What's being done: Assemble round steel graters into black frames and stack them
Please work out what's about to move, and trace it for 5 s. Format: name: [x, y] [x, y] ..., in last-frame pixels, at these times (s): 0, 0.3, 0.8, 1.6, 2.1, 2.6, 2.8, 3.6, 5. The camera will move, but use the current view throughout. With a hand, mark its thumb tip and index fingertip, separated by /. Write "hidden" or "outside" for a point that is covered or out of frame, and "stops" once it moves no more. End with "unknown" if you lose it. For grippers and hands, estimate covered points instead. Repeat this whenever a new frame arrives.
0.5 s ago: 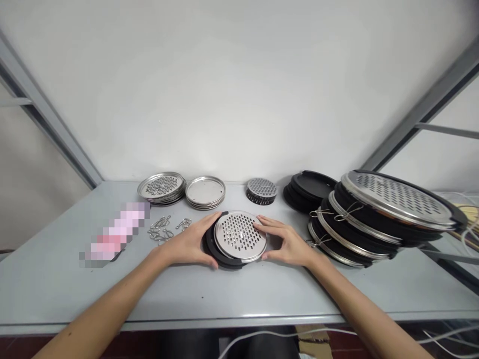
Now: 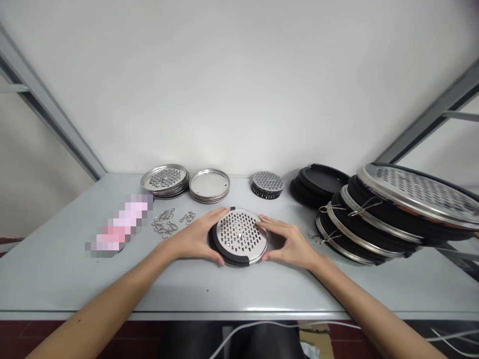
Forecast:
round perforated steel grater: [241, 235] [242, 235] [243, 222] hidden hidden hidden hidden hidden hidden
round black plastic frame: [237, 238] [238, 238] [241, 230] [237, 231] [235, 231] [235, 230] [233, 230] [226, 236] [244, 243]
small metal wire clip: hidden hidden hidden hidden hidden [185, 208] [186, 209] [226, 214] [235, 210]
right hand: [261, 261]/[255, 223] [261, 260]/[255, 221] [262, 236]/[257, 217] [256, 211]/[247, 208] [253, 219]/[254, 207] [250, 221]/[246, 208] [247, 220]/[241, 208] [230, 212]/[219, 220] [245, 212]/[236, 210]

